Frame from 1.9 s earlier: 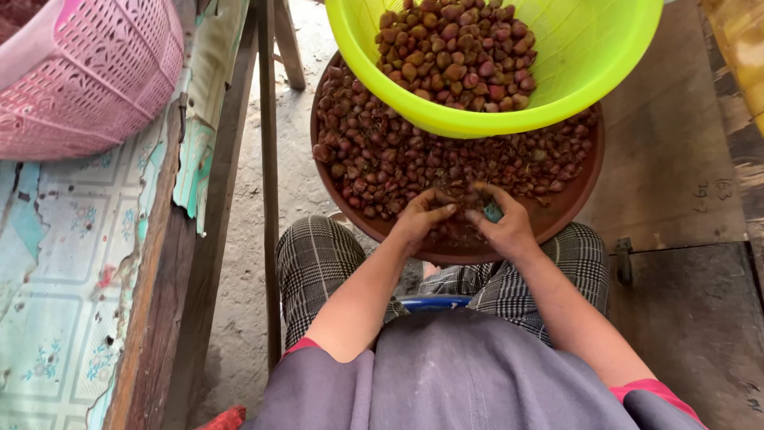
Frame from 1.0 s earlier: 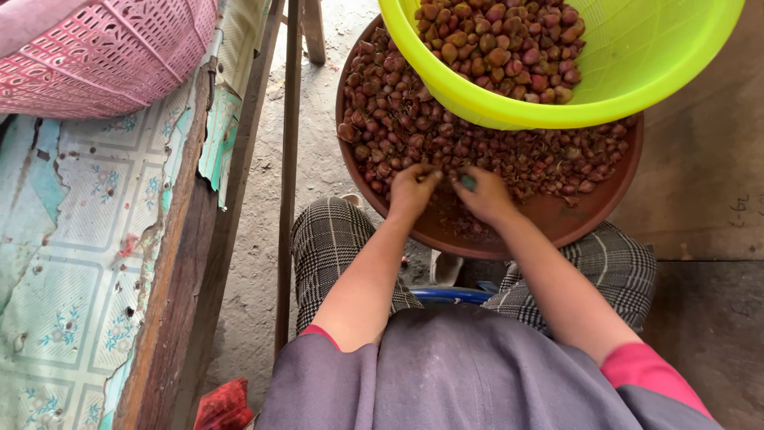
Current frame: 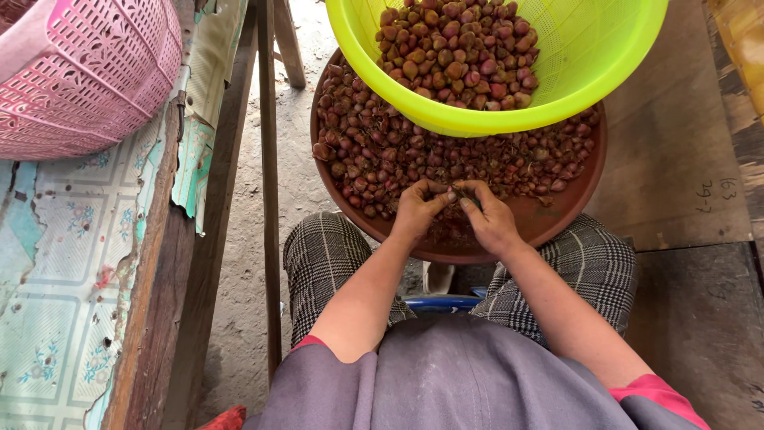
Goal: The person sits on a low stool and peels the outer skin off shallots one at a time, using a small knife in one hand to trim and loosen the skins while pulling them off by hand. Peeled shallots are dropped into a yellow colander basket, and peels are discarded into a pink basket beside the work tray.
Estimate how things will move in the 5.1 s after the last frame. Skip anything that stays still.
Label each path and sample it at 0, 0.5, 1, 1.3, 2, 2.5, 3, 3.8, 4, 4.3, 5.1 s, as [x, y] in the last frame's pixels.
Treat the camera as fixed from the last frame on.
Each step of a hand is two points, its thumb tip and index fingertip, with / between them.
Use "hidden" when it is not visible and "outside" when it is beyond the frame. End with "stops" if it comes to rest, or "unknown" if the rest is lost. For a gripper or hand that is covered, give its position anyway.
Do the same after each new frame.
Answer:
small knife with teal handle: [473, 201] [488, 202] [497, 189] [508, 181] [471, 198] [464, 204] [468, 214] [469, 195] [468, 199] [473, 194] [469, 212]
small red shallot: hidden hidden hidden hidden [442, 202] [445, 196] [449, 197] [442, 183] hidden hidden hidden
left hand: [452, 196]/[447, 191] [452, 198]/[455, 193] [514, 115]/[501, 130] [475, 112]/[464, 80] [446, 205]/[441, 199] [442, 196]/[436, 193] [442, 197]/[438, 190] [438, 194]/[430, 181] [437, 187]/[437, 178] [422, 180]/[414, 168] [443, 195]/[438, 189]
right hand: [464, 201]/[462, 186] [470, 202]/[476, 175] [480, 190]/[476, 179] [485, 184]/[484, 172] [454, 205]/[453, 195] [456, 204]/[453, 187] [464, 198]/[457, 191] [450, 200]/[453, 181] [450, 207]/[451, 190] [457, 197]/[455, 187] [469, 201]/[461, 183]

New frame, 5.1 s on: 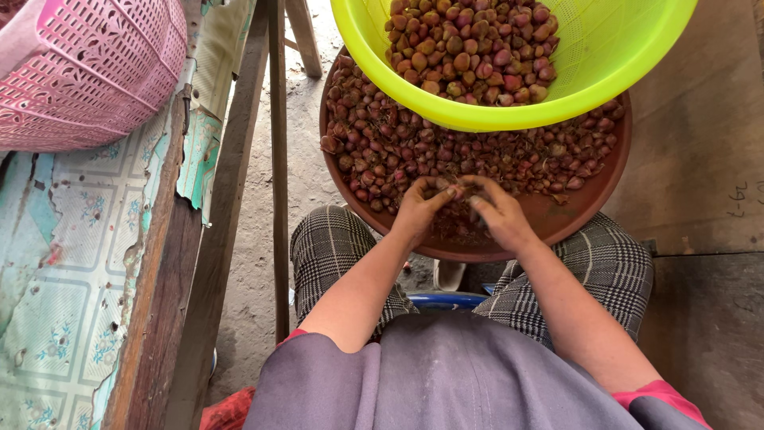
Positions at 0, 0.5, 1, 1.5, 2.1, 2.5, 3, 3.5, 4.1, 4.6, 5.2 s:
small knife with teal handle: [476, 209] [483, 211] [490, 213] [494, 212] [484, 196] [485, 197] hidden hidden hidden [477, 201] [488, 201]
small red shallot: hidden hidden hidden hidden hidden [461, 194] [455, 186] [455, 186] [463, 192] [455, 197] [449, 207]
left hand: [450, 190]/[446, 184] [452, 194]/[447, 191] [456, 196]/[455, 192] [428, 175]/[426, 175] [442, 197]/[438, 178] [454, 198]/[456, 195] [448, 188]/[446, 185] [450, 190]/[447, 187] [461, 203]/[456, 196] [452, 201]/[454, 197] [446, 190]/[450, 197]
right hand: [476, 198]/[470, 178] [466, 202]/[464, 193] [485, 195]/[477, 187] [488, 191]/[481, 186] [466, 199]/[469, 186] [466, 199]/[469, 194] [466, 202]/[466, 181] [465, 200]/[466, 186] [469, 195]/[468, 191] [463, 196]/[468, 196] [465, 205]/[472, 172]

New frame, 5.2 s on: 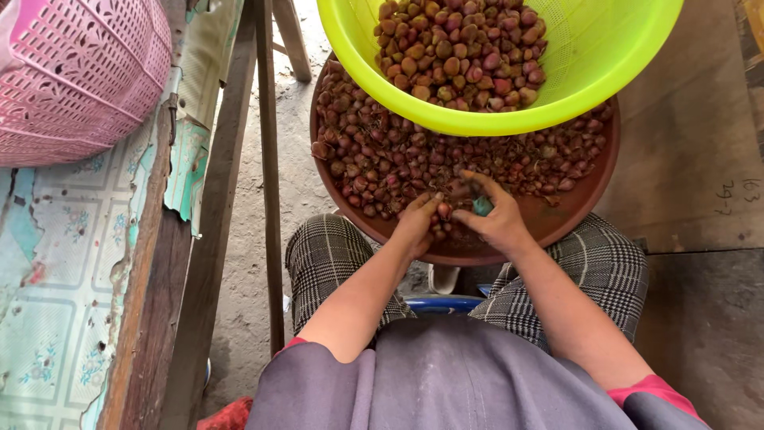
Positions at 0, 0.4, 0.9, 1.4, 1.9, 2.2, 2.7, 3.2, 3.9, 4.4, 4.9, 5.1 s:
small knife with teal handle: [481, 204] [490, 193] [510, 175] [474, 198] [469, 202] [474, 196] [468, 199] [472, 198] [471, 201] [477, 198] [503, 189] [475, 187]
left hand: [439, 194]/[443, 200] [449, 194]/[456, 196] [477, 89]/[452, 66] [425, 205]/[430, 195] [439, 208]/[439, 204] [440, 203]/[438, 202] [437, 199]/[438, 202] [444, 201]/[442, 199] [444, 204]/[446, 204] [445, 208]/[448, 205] [410, 186]/[415, 182] [416, 189]/[424, 182]
right hand: [459, 209]/[465, 176] [471, 197]/[473, 176] [487, 176]/[481, 158] [459, 204]/[466, 183] [448, 210]/[452, 194] [448, 205]/[454, 186] [444, 207]/[448, 186] [452, 207]/[456, 177] [453, 208]/[454, 182] [453, 208]/[456, 174] [488, 196]/[493, 175] [466, 193]/[469, 180]

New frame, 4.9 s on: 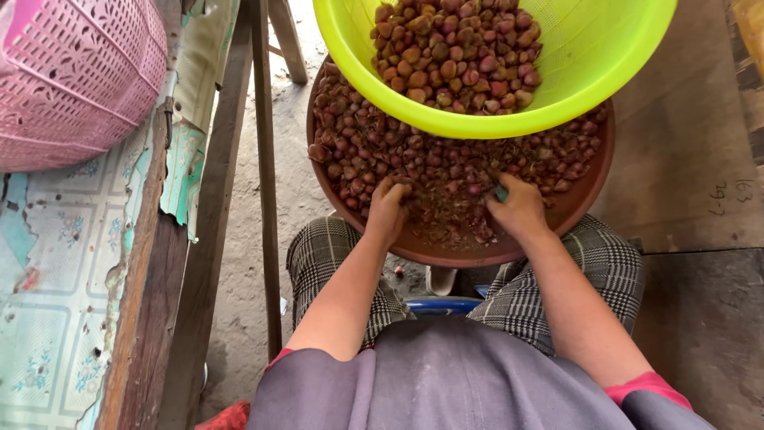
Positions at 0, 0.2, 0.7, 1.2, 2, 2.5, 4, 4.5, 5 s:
small knife with teal handle: [499, 191] [471, 189] [480, 208] [478, 190] hidden hidden [482, 202] [501, 199] [481, 205]
left hand: [406, 188]/[412, 184] [413, 191]/[420, 184] [435, 218]/[437, 203] [442, 209]/[436, 197] [445, 196]/[439, 192] [445, 195]/[438, 192] [433, 196]/[431, 189] [456, 222]/[457, 205] [458, 211]/[458, 206]
right hand: [483, 197]/[489, 177] [462, 195]/[465, 182] [476, 217]/[475, 201] [472, 197]/[480, 179] [471, 193]/[468, 175] [459, 203]/[457, 186] [480, 206]/[480, 192] [496, 209]/[499, 186] [465, 213]/[466, 206]

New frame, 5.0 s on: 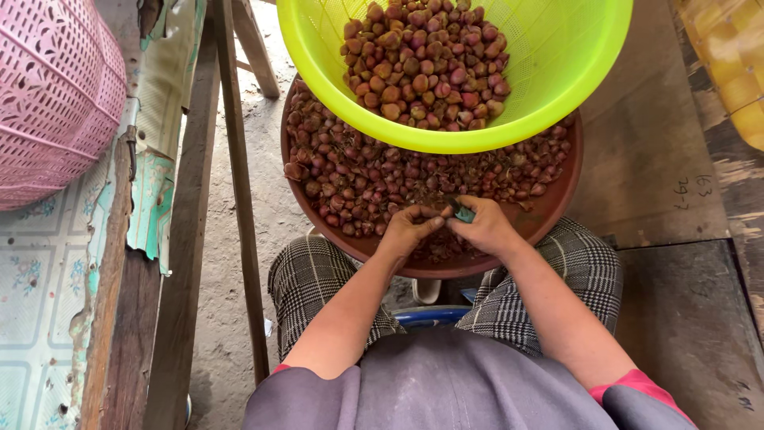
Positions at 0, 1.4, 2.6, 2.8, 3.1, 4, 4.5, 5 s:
left hand: [440, 220]/[439, 214] [428, 211]/[428, 211] [382, 201]/[391, 184] [404, 202]/[410, 187] [429, 220]/[422, 209] [425, 214]/[420, 213] [434, 218]/[433, 207] [434, 216]/[429, 212]
right hand: [447, 221]/[447, 214] [433, 222]/[440, 218] [435, 215]/[438, 197] [428, 212]/[434, 191] [431, 207]/[430, 199] [432, 209]/[432, 205] [436, 204]/[441, 201] [440, 211]/[442, 192]

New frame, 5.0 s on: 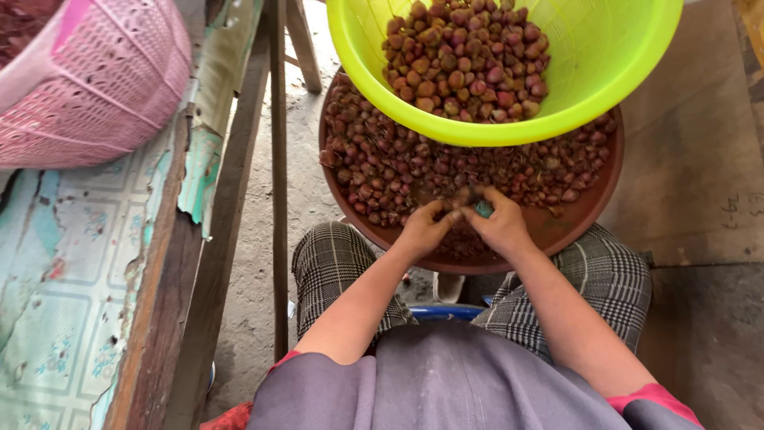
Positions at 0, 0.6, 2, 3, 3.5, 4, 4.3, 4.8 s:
left hand: [458, 214]/[454, 211] [489, 80]/[450, 26] [439, 209]/[434, 205] [441, 214]/[446, 216] [444, 207]/[451, 214] [444, 206]/[455, 218] [433, 208]/[441, 206] [416, 210]/[418, 199]
right hand: [465, 208]/[469, 191] [474, 204]/[470, 194] [452, 215]/[447, 203] [450, 223]/[454, 196] [462, 214]/[466, 195] [461, 217]/[461, 193] [471, 211]/[471, 192] [462, 217]/[470, 197]

